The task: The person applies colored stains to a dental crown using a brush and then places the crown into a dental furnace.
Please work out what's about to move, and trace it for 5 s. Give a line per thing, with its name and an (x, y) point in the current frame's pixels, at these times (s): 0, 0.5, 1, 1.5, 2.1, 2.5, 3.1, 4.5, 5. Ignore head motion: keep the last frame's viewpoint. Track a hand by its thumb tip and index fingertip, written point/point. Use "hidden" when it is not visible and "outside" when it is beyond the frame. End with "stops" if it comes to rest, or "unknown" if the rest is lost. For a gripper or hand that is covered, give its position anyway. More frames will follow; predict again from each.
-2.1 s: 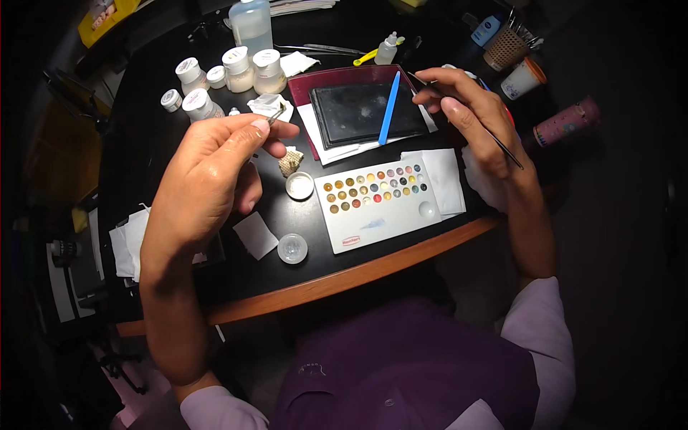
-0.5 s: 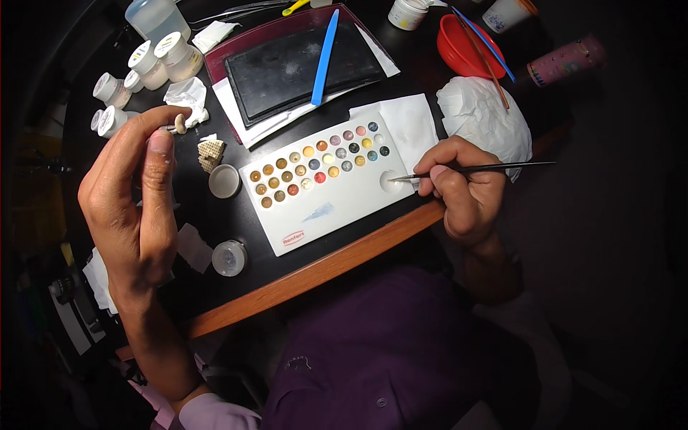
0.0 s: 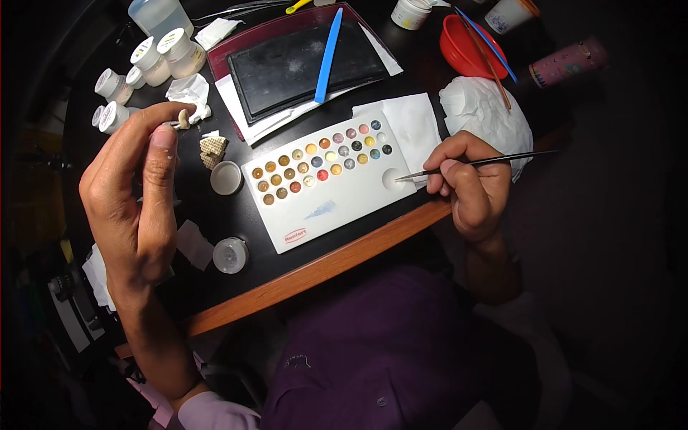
thin black paintbrush: (477, 162) (478, 162) (472, 164) (336, 255) (284, 297) (294, 289) hidden (297, 262) (298, 261)
metal tweezers: (169, 125) (163, 189) (170, 177) hidden hidden hidden hidden hidden hidden
dental crown: (184, 118) (176, 176) (188, 161) (117, 162) (129, 166) (134, 168) (134, 166) (135, 149) (144, 141)
left hand: (163, 130)/(182, 107) (173, 232)/(162, 167) (173, 195)/(202, 177) (107, 194)/(187, 152) (117, 195)/(190, 165) (121, 195)/(188, 161) (124, 194)/(186, 164) (126, 172)/(187, 157) (133, 169)/(188, 153)
right hand: (452, 163)/(433, 170) (448, 162)/(432, 171) (459, 158)/(438, 166) (219, 236)/(169, 205) (168, 231)/(153, 242) (191, 220)/(150, 239) unknown

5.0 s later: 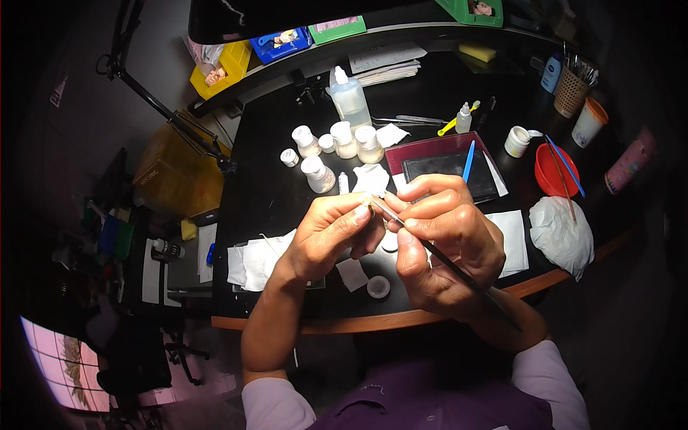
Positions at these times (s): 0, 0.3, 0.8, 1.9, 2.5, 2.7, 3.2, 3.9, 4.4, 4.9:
thin black paintbrush: (449, 262) (448, 263) (449, 266) (447, 260) (451, 262) (452, 266) (452, 271) (440, 244) stops
dental crown: (367, 200) (366, 201) (365, 202) (367, 201) (369, 200) (366, 202) (366, 205) (371, 178) stops
left hand: (360, 212)/(386, 216) (361, 208)/(394, 212) (359, 213)/(385, 219) (361, 207)/(394, 217) (362, 212)/(387, 219) (365, 213)/(388, 221) (364, 210)/(394, 222) (363, 194)/(398, 215) stops
right hand: (402, 236)/(412, 230) (406, 233)/(413, 228) (407, 236)/(415, 231) (402, 234)/(413, 229) (407, 234)/(414, 231) (413, 237)/(418, 234) (413, 242)/(420, 237) (404, 215)/(406, 207) stops

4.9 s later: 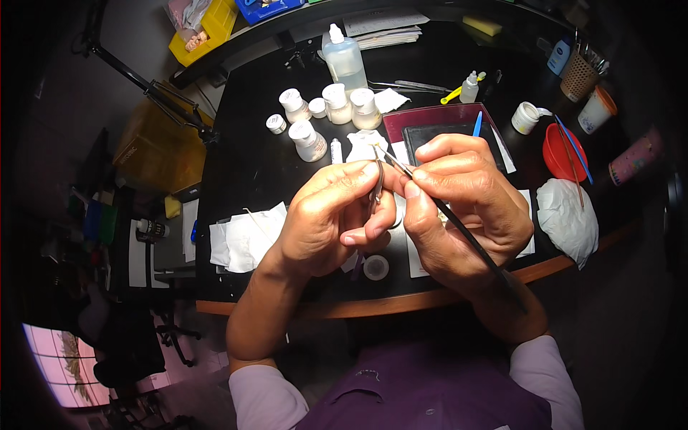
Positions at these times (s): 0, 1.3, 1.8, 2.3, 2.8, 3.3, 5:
thin black paintbrush: (457, 224) (459, 226) (563, 257) (550, 249) (557, 257) (558, 270) (547, 259)
metal tweezers: (375, 197) (372, 197) (338, 167) (340, 166) (347, 178) (348, 194) (339, 186)
dental crown: (374, 144) (370, 145) (324, 119) (327, 119) (337, 129) (344, 129) (338, 127)
left hand: (361, 161)/(406, 189) (360, 162)/(411, 191) (320, 143)/(372, 156) (324, 141)/(368, 156) (326, 148)/(380, 162) (336, 148)/(396, 165) (328, 146)/(380, 166)
right hand: (420, 189)/(421, 183) (422, 195)/(428, 188) (542, 236)/(547, 229) (535, 230)/(537, 221) (540, 238)/(542, 233) (542, 254)/(545, 251) (528, 256)/(526, 255)

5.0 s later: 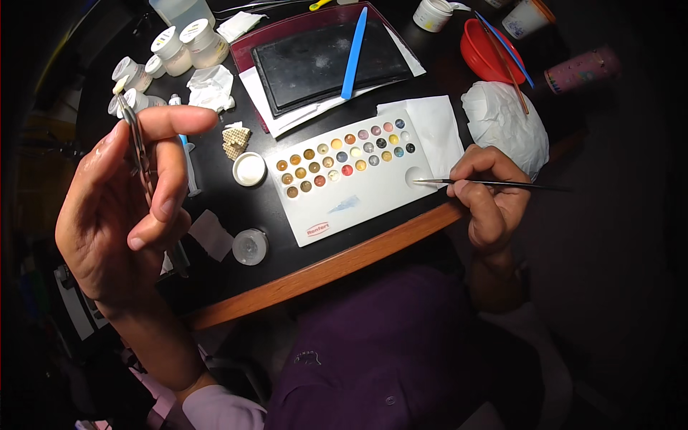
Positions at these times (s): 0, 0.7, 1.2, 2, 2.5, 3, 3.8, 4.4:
thin black paintbrush: (492, 184) (497, 174) (492, 172) (357, 172) (313, 181) (305, 183) (314, 181) (312, 184)
metal tweezers: (144, 167) (156, 178) (159, 182) (191, 164) (196, 188) (196, 194) stops
dental crown: (119, 86) (140, 86) (145, 83) (170, 76) stops
left hand: (114, 119)/(198, 111) (155, 122)/(210, 121) (164, 124)/(214, 121) (155, 112)/(255, 94) (175, 122)/(232, 129) stops
right hand: (464, 182)/(462, 181) (469, 175)/(464, 179) (461, 172)/(456, 173) (298, 157)/(301, 116) (260, 134)/(237, 121) (232, 144)/(240, 129) (257, 133)/(243, 120) (256, 136)/(242, 124)

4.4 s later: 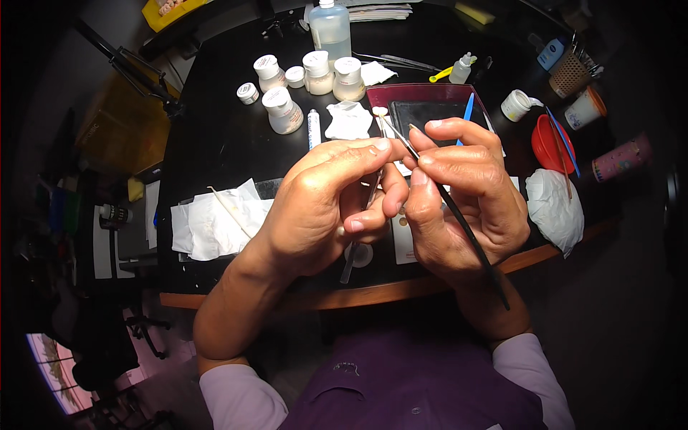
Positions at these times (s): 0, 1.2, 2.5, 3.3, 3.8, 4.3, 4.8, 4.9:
thin black paintbrush: (455, 211) (456, 208) (454, 213) (500, 203) (545, 226) (480, 127) (492, 112) (503, 124)
metal tweezers: (372, 193) (382, 192) (378, 197) (372, 184) (338, 133) (292, 195) (271, 232) (280, 234)
dental crown: (380, 111) (387, 112) (388, 113) (374, 104) (347, 52) (294, 118) (267, 150) (280, 152)
black rectangular palette case: (432, 117) (432, 117) (432, 117) (432, 117) (432, 117) (432, 127) (442, 123) (448, 138)
blue plastic spatula: (468, 112) (468, 112) (468, 112) (468, 112) (468, 112) (458, 138) (470, 136) (478, 155)
left hand: (375, 140)/(413, 163) (394, 142)/(412, 182) (399, 144)/(411, 185) (385, 133)/(410, 140) (342, 89)/(369, 100) (295, 160)/(323, 165) (271, 188)/(305, 192) (285, 192)/(314, 196)
right hand: (424, 173)/(428, 163) (426, 169)/(429, 161) (418, 172)/(431, 175) (478, 178)/(488, 156) (530, 194)/(517, 188) (475, 156)/(462, 114) (487, 156)/(475, 105) (494, 173)/(489, 120)

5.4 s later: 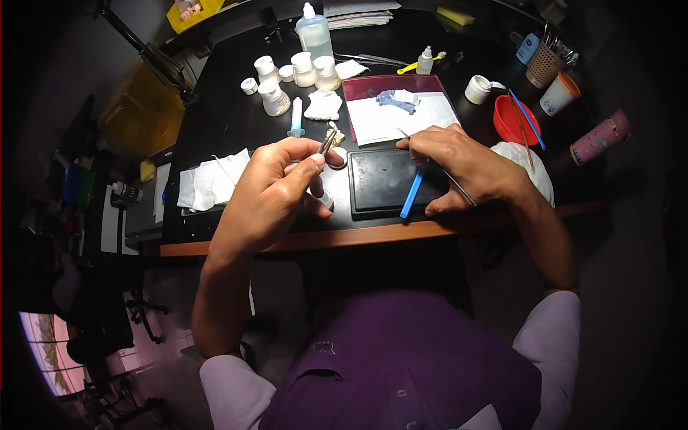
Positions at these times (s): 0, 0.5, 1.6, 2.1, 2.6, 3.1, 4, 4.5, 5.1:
thin black paintbrush: (442, 170) (462, 170) (479, 227) (453, 195) (410, 177) (400, 192) (430, 180) hidden hidden
metal tweezers: (320, 156) (375, 136) (376, 175) (375, 179) (381, 182) (381, 182) (381, 182) (381, 182) hidden
dental crown: (332, 126) (394, 113) (389, 128) (379, 132) (377, 131) (377, 131) (377, 131) hidden hidden
left hand: (326, 155)/(339, 165) (380, 134)/(385, 147) (385, 152)/(372, 152) (383, 157)/(369, 156) (349, 186)/(342, 172) (299, 221)/(293, 206) (189, 202)/(164, 192) (218, 193)/(185, 196) (210, 391)/(213, 390)
right hand: (435, 208)/(411, 153) (441, 203)/(455, 169) (474, 197)/(475, 191) (458, 184)/(456, 182) (412, 163)/(412, 159) (421, 165)/(417, 159) (513, 167)/(512, 161) (362, 184)/(349, 178) (126, 329)/(124, 326)

